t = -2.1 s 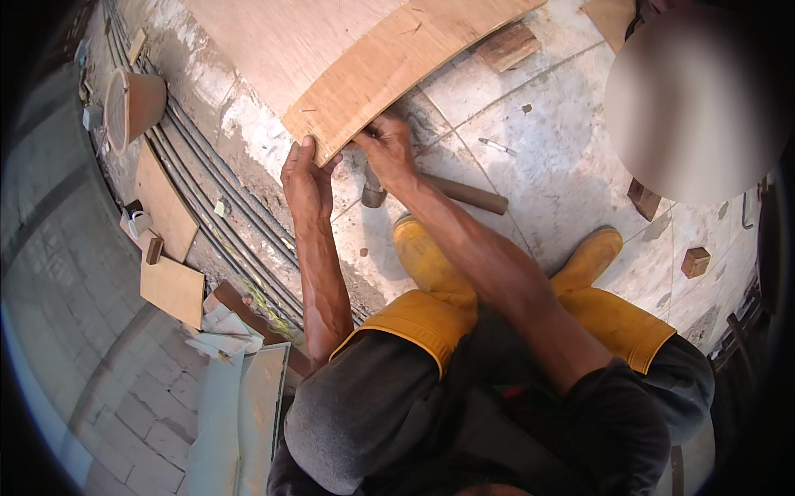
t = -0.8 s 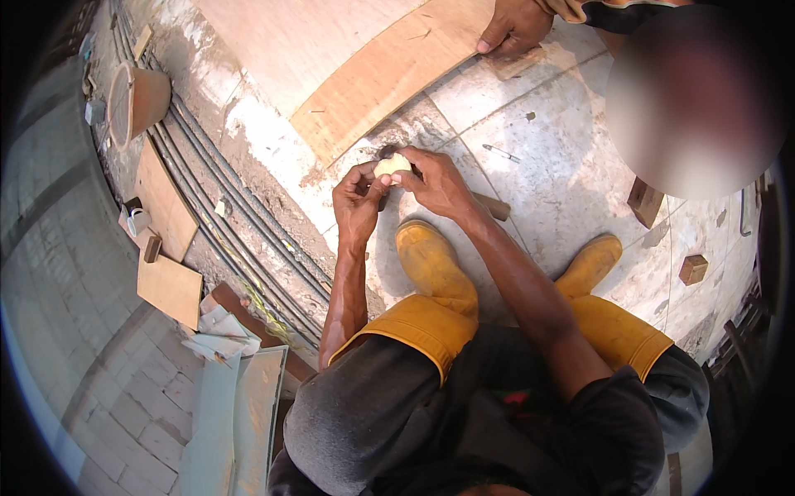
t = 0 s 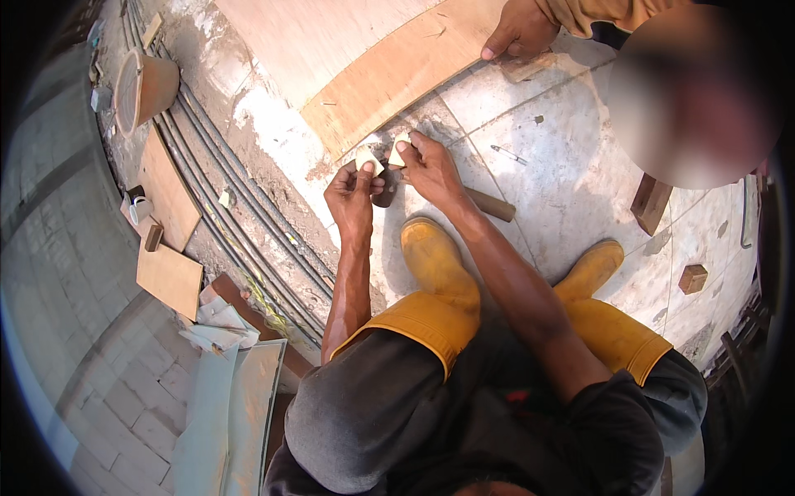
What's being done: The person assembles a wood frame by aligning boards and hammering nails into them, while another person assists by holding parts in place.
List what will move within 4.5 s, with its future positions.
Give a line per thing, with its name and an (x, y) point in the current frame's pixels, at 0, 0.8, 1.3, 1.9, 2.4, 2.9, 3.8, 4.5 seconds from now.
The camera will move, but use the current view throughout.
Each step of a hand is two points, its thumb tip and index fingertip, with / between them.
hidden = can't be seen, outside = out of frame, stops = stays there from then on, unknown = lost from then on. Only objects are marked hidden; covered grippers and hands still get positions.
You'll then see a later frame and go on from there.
small pale wood shims: (383, 156) (379, 144) (377, 147) (373, 139) (367, 142) hidden hidden hidden
left hand: (371, 162)/(372, 161) (374, 154)/(367, 154) (369, 155)/(372, 150) (356, 142)/(358, 130) (353, 133)/(347, 121) (337, 126)/(343, 117) (333, 119)/(340, 109) (329, 115)/(335, 102)
right hand: (398, 145)/(407, 153) (393, 143)/(396, 142) (390, 150)/(394, 142) (376, 143)/(382, 130) (374, 130)/(373, 125) (366, 124)/(365, 113) (370, 117)/(371, 107) (365, 113)/(367, 103)

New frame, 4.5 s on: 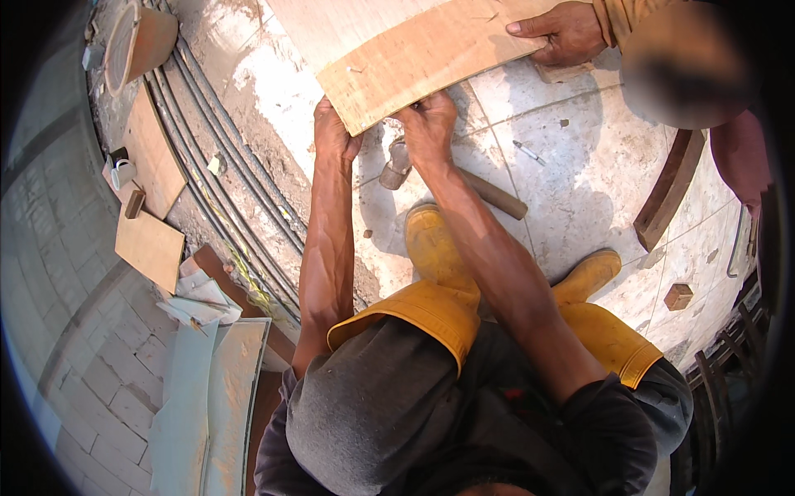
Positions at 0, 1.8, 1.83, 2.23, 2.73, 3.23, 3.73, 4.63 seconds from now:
ball-peen hammer with wooden handle: (460, 177) (460, 177) (460, 177) (439, 163) (475, 167) (396, 80) (385, 77) (400, 75)
narrow plywood strip: (435, 47) (457, 45) (457, 43) (461, 39) (465, 36) (466, 36) (463, 34) (472, 34)
left hand: (346, 86)/(353, 73) (362, 88)/(374, 94) (363, 86)/(375, 94) (363, 79)/(379, 92) (353, 59)/(373, 89) (344, 53)/(349, 68) stops
right hand: (391, 90)/(394, 79) (405, 91)/(410, 78) (411, 98)/(415, 86) (461, 187)/(469, 166) (496, 199)/(505, 179) (447, 117)/(456, 84) (447, 108)/(457, 80) (454, 112)/(465, 91)

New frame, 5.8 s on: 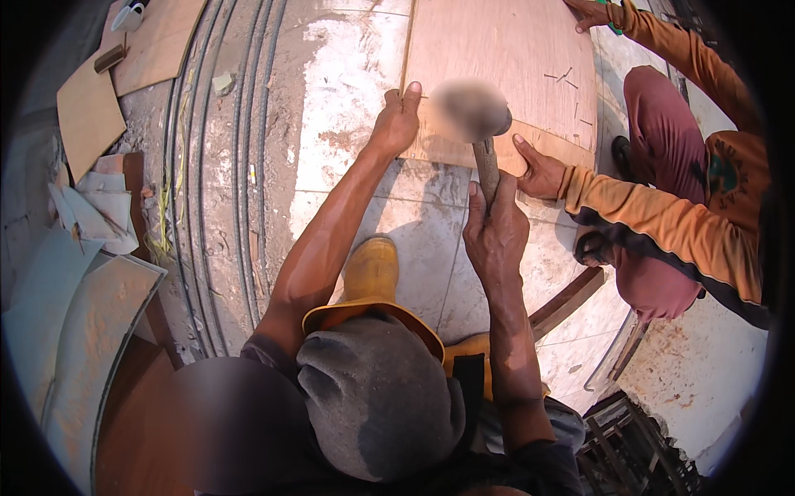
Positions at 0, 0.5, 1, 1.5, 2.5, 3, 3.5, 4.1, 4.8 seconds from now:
ball-peen hammer with wooden handle: (484, 155) (477, 154) (489, 153) (497, 150) (495, 144) (494, 151) (486, 151) (470, 148) (468, 160)
left hand: (418, 83)/(395, 95) (416, 82)/(394, 94) (415, 83)/(395, 98) (412, 76)/(397, 94) (419, 91)/(403, 115) (418, 87)/(405, 113) (426, 84)/(400, 115) stops
right hand: (478, 189)/(495, 180) (473, 190)/(489, 182) (481, 188)/(497, 184) (479, 181)/(497, 183) (480, 177)/(501, 182) (484, 188)/(501, 188) (471, 183)/(489, 188) (470, 182)/(488, 185) (464, 191)/(482, 192)

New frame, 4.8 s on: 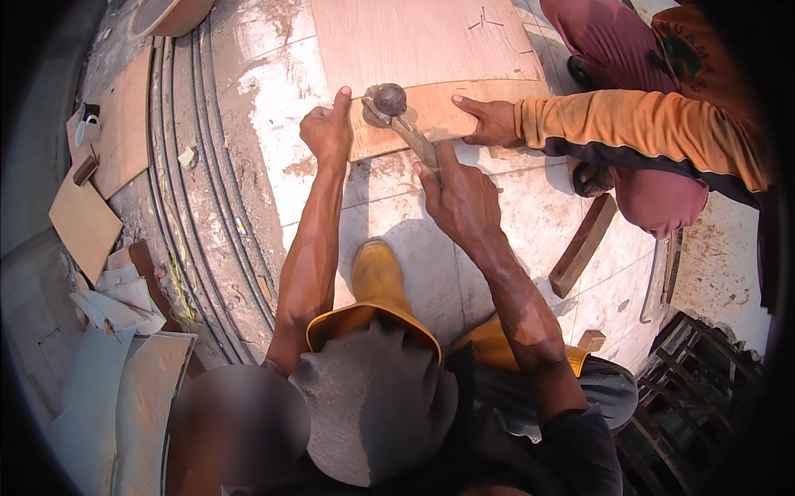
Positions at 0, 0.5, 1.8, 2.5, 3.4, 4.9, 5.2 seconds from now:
ball-peen hammer with wooden handle: (412, 136) (432, 198) (429, 266) (450, 267) stops
narrow plywood strip: (441, 112) (420, 101) (445, 60) (385, 95) (444, 122) (446, 108) (444, 109)
small metal nail: hidden hidden hidden hidden hidden (385, 107) (357, 97)
left hand: (348, 89)/(339, 124) (360, 97)/(355, 111) (333, 80)/(335, 92) (338, 103)/(336, 109) (349, 101)/(349, 131) (339, 88)/(342, 123) (355, 100)/(352, 86)
right hand: (420, 167)/(438, 161) (453, 230)/(459, 225) (434, 294)/(440, 294) (476, 216)/(486, 216) (383, 170)/(390, 184) (389, 109)/(383, 101) (375, 101)/(371, 99)

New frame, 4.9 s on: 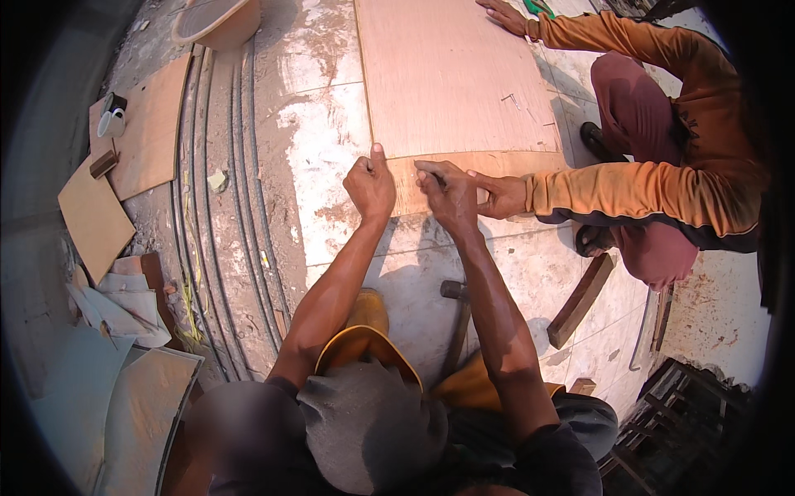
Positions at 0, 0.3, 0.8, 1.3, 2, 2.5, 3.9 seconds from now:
ball-peen hammer with wooden handle: (460, 320) (460, 320) (460, 320) (461, 318) (473, 240) (449, 186) (426, 280)
small metal nail: (422, 170) (400, 158) (393, 156) (403, 158) (407, 160) (405, 159) hidden
left hand: (381, 144)/(378, 177) (398, 161)/(398, 147) (388, 157)/(388, 148) (400, 160)/(399, 156) (406, 164)/(402, 160) (408, 165)/(400, 151) (411, 186)/(403, 181)
right hand: (426, 173)/(422, 163) (416, 164)/(411, 161) (444, 205)/(445, 212) (452, 317)/(473, 316) (462, 259)/(475, 238) (441, 207)/(458, 182) (425, 286)/(427, 283)

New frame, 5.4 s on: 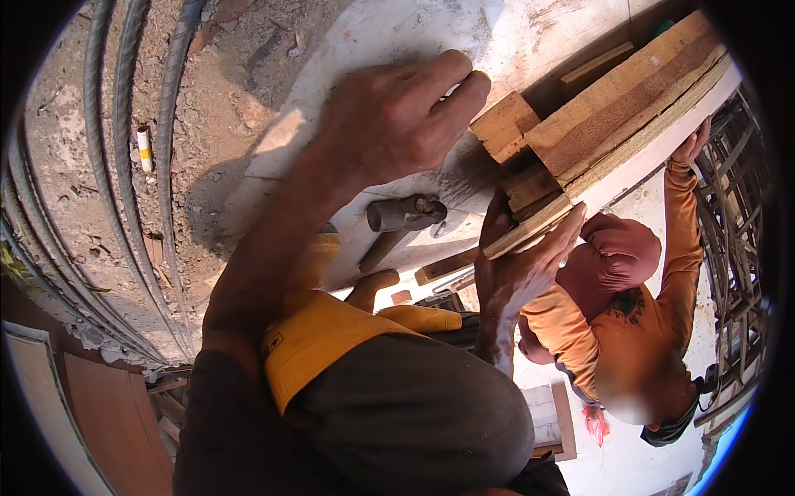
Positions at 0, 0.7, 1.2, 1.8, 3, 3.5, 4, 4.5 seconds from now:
narrow plywood strip: (537, 226) (543, 243) (544, 246) (540, 249) (557, 183) (546, 185) (568, 204) (556, 196)
left hand: (454, 100)/(472, 79) (462, 102)/(477, 85) (460, 108)/(478, 87) (456, 108)/(471, 89) (536, 231)/(511, 180) (521, 215)/(521, 186) (535, 241)/(544, 219) (528, 239)/(533, 214)
right hand: (499, 206)/(582, 201) (503, 206)/(577, 201) (500, 203)/(576, 202) (505, 218)/(547, 202) (506, 224)/(567, 200) (500, 222)/(558, 200) (527, 237)/(586, 235) (522, 229)/(585, 227)

